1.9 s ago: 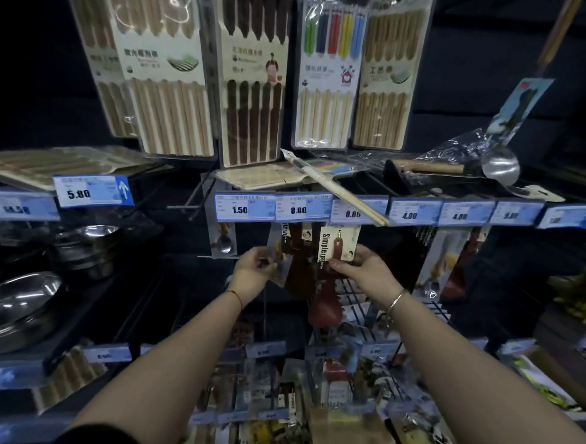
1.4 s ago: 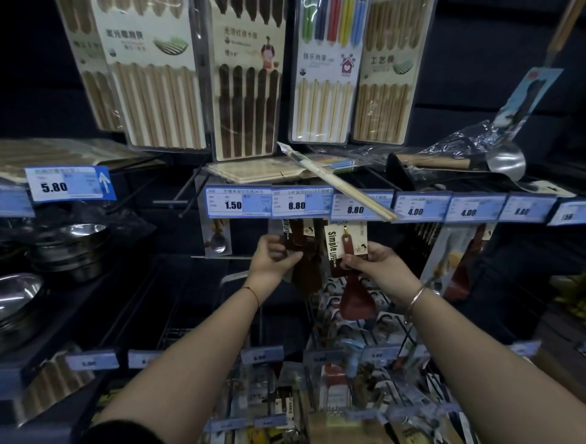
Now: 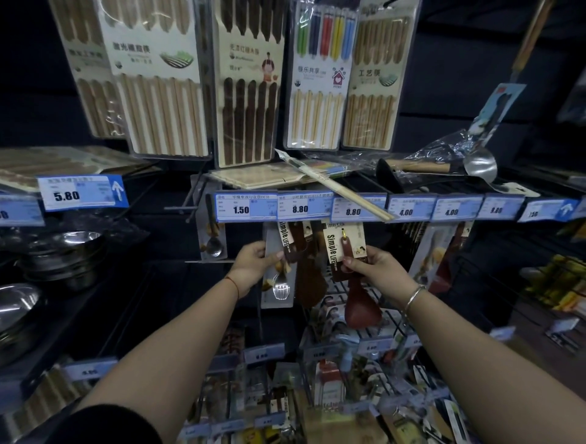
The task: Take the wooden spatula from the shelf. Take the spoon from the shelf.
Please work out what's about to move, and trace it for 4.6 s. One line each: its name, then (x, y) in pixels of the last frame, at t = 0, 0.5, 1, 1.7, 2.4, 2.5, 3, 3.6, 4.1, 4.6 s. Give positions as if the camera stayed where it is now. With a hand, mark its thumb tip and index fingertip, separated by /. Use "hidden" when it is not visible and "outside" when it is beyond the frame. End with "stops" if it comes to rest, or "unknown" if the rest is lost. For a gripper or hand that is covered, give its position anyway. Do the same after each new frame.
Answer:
red wooden spatula with card label: (355, 280) (356, 282) (349, 284) (358, 305) (444, 333) (449, 331) (491, 335) (530, 329) (532, 326) (520, 329)
brown wooden spatula with card label: (305, 264) (278, 256) (302, 269) (309, 308) (390, 316) (406, 320) (467, 310) (513, 313) (516, 308) (507, 309)
packaged metal spoon: (428, 256) (428, 256) (428, 256) (428, 256) (428, 256) (428, 256) (428, 256) (432, 258) (436, 268) (471, 290)
left hand: (282, 255)/(281, 254) (267, 246)/(263, 241) (297, 244)/(298, 237) (302, 271)/(307, 258) (381, 280)/(384, 273) (396, 285)/(397, 277) (464, 301)/(456, 294) (430, 276)/(409, 269) (427, 278)/(428, 280) (462, 304)/(460, 301)
right hand: (344, 260)/(342, 256) (344, 262)/(342, 257) (340, 262)/(337, 259) (352, 274)/(342, 265) (443, 299)/(424, 296) (449, 295)/(429, 297) (491, 293)/(469, 287) (531, 294)/(529, 290) (534, 287)/(532, 287) (528, 287)/(524, 288)

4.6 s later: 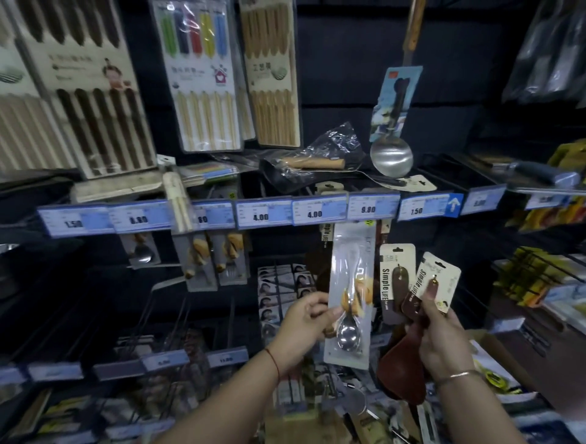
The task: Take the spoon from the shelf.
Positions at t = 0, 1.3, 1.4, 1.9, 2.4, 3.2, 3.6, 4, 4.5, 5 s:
red wooden spatula with card label: (413, 335) (348, 347) (340, 348) (279, 331) (297, 338) (305, 345) (296, 346) (293, 351) (293, 349) (304, 350)
brown wooden spatula with card label: (398, 313) (333, 324) (329, 325) (268, 300) (282, 310) (284, 312) (280, 311) (276, 306) (286, 313) (299, 315)
packaged metal spoon: (351, 295) (235, 313) (216, 313) (231, 292) (244, 298) (258, 300) (255, 300) (250, 302) (264, 305) (281, 305)
left hand: (342, 309)/(343, 306) (235, 325)/(236, 318) (216, 324)/(217, 317) (232, 321)/(231, 317) (258, 335)/(261, 313) (279, 330)/(277, 316) (277, 329)/(279, 316) (273, 325)/(274, 317) (260, 315)/(264, 322) (197, 259)/(189, 257)
right hand: (427, 289)/(421, 290) (353, 303)/(353, 300) (347, 304)/(349, 304) (283, 292)/(283, 288) (296, 296)/(296, 293) (307, 307)/(307, 307) (290, 312)/(299, 301) (281, 324)/(288, 302) (287, 323)/(296, 304) (299, 323)/(306, 303)

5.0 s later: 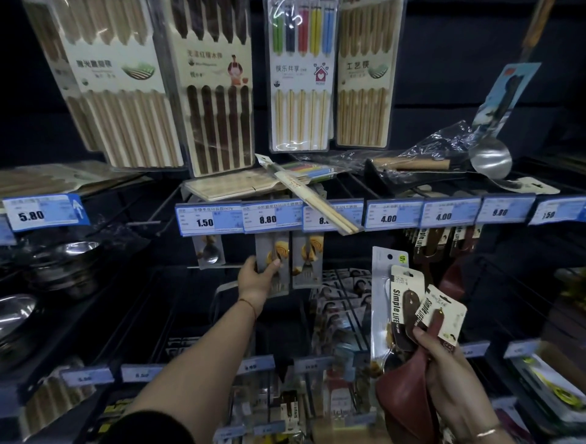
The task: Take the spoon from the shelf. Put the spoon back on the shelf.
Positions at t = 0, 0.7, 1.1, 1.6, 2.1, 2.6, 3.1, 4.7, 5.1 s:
red wooden spatula with card label: (419, 361) (426, 365) (438, 361) (445, 357) hidden hidden hidden (560, 377) outside
brown wooden spatula with card label: (407, 322) (409, 325) (421, 322) (427, 315) hidden hidden hidden (542, 331) outside
packaged metal spoon: (384, 311) (385, 314) (396, 314) (401, 310) hidden hidden hidden (510, 320) (567, 306)
packaged metal fork: (274, 263) (268, 287) (288, 300) (325, 307) hidden hidden hidden (311, 263) (311, 263)
left hand: (279, 261)/(267, 259) (263, 286)/(265, 280) (282, 306)/(283, 302) (315, 315)/(314, 311) unknown
right hand: (412, 332)/(411, 310) (415, 335)/(409, 316) (431, 334)/(423, 312) (436, 329)/(430, 309) unknown

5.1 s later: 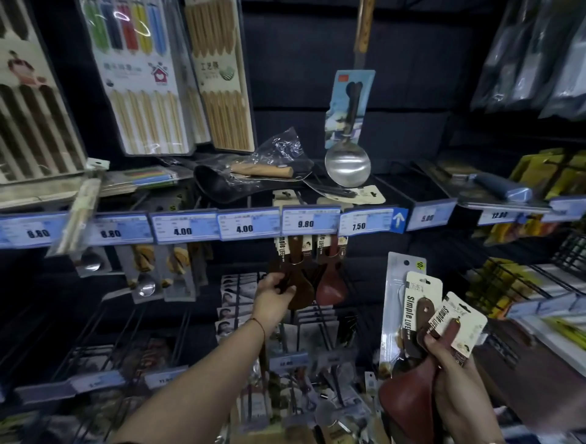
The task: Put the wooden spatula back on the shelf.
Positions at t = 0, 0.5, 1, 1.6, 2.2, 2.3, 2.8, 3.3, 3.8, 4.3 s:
red wooden spatula with card label: (428, 368) (451, 362) (453, 364) (428, 349) (418, 352) (413, 349) (383, 349) (408, 346) (419, 347) (410, 347)
brown wooden spatula with card label: (420, 324) (443, 321) (447, 323) (420, 307) (410, 308) (405, 308) (375, 305) (404, 301) (415, 304) (404, 306)
packaged metal spoon: (395, 315) (417, 312) (420, 313) (397, 299) (387, 300) (380, 301) (350, 296) (377, 293) (387, 296) (379, 296)
red wooden spatula with card label: (331, 270) (332, 267) (346, 275) (349, 291) (332, 327) (316, 331) (238, 328) (280, 307) (289, 297) (319, 306)
left hand: (291, 287)/(284, 278) (336, 269)/(324, 263) (345, 260)/(346, 256) (346, 273)/(343, 267) (330, 317)/(333, 310) (315, 321)/(318, 313) (239, 317)/(243, 311) (278, 298)/(281, 296) (286, 287)/(286, 280) (318, 300)/(324, 294)
right hand: (423, 338)/(430, 318) (447, 336)/(457, 314) (448, 337)/(451, 316) (426, 320)/(430, 307) (415, 320)/(423, 306) (411, 320)/(417, 304) (379, 319)/(387, 301) (408, 315)/(418, 300) (418, 318)/(425, 303) (408, 320)/(411, 304)

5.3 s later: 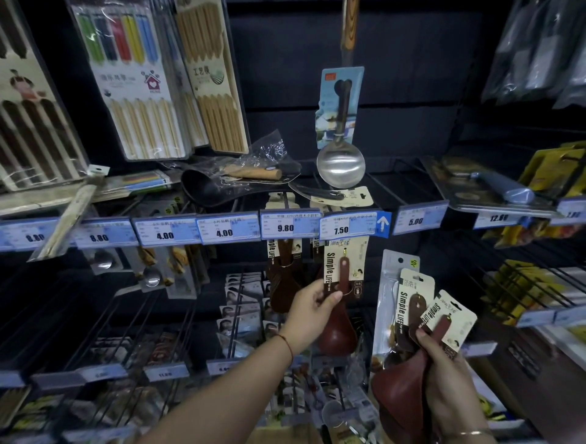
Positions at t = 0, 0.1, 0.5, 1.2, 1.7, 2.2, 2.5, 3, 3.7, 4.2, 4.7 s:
red wooden spatula with card label: (418, 361) (419, 360) (420, 361) (410, 347) (379, 347) (370, 333) (352, 319) (333, 320) (337, 289) (343, 294) (341, 294)
brown wooden spatula with card label: (413, 319) (414, 318) (415, 318) (402, 304) (373, 300) (366, 312) (375, 362) (409, 366) (410, 361) (407, 362) (396, 359)
packaged metal spoon: (386, 309) (387, 310) (388, 310) (377, 295) (349, 282) (348, 287) (365, 303) (394, 330) (392, 326) (389, 327) (375, 320)
red wooden spatula with card label: (342, 298) (343, 298) (335, 298) (328, 266) (320, 270) stops
left hand: (339, 291)/(345, 283) (341, 292)/(346, 281) (332, 286)/(338, 278) (330, 264)/(317, 269) (382, 353)/(363, 336) (368, 343)/(356, 345) (352, 326)/(344, 332) (328, 331)/(337, 318) (334, 302)/(340, 284) (342, 306)/(349, 292) (342, 305)/(350, 293)
right hand: (416, 332)/(421, 316) (416, 332)/(422, 316) (417, 333)/(422, 317) (406, 318)/(414, 301) (375, 317)/(380, 303) (385, 311)/(378, 306) (366, 331)/(380, 314) (408, 344)/(425, 332) (406, 344)/(422, 332) (403, 343)/(419, 331) (391, 338)/(403, 323)

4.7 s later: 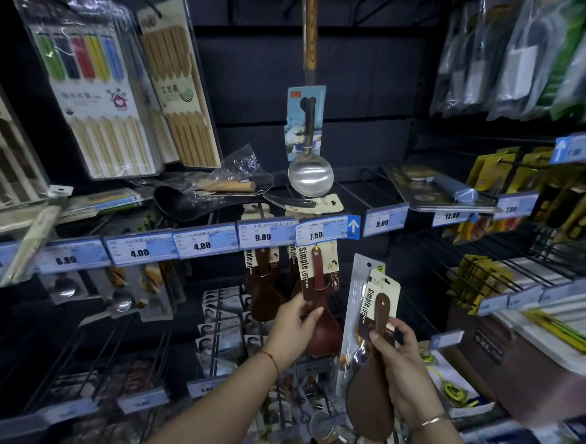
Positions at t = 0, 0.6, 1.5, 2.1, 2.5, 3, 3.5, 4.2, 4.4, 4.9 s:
red wooden spatula with card label: (320, 298) (327, 296) (323, 298) (314, 300) (321, 292) (323, 293) (320, 298) (314, 302) (322, 306) (324, 310)
brown wooden spatula with card label: (375, 355) (377, 357) (373, 359) (361, 353) (362, 344) (361, 338) (370, 340) stops
packaged metal spoon: (353, 320) (354, 321) (351, 323) (344, 317) (344, 313) (342, 304) (351, 306) (353, 307) (353, 307) (350, 311)
left hand: (321, 309)/(328, 296) (329, 309)/(335, 292) (322, 312)/(329, 295) (314, 314)/(320, 301) (322, 305)/(325, 292) (319, 307)/(326, 288) (319, 310)/(322, 292) (310, 312)/(311, 306) (317, 315)/(316, 307) (324, 321)/(325, 312)
right hand: (369, 335)/(379, 320) (371, 338)/(382, 321) (368, 340)/(379, 323) (358, 332)/(372, 315) (359, 325)/(373, 309) (356, 320)/(368, 303) (366, 321)/(377, 305) (369, 315)/(379, 299) (369, 318)/(380, 302) (366, 319)/(376, 302)

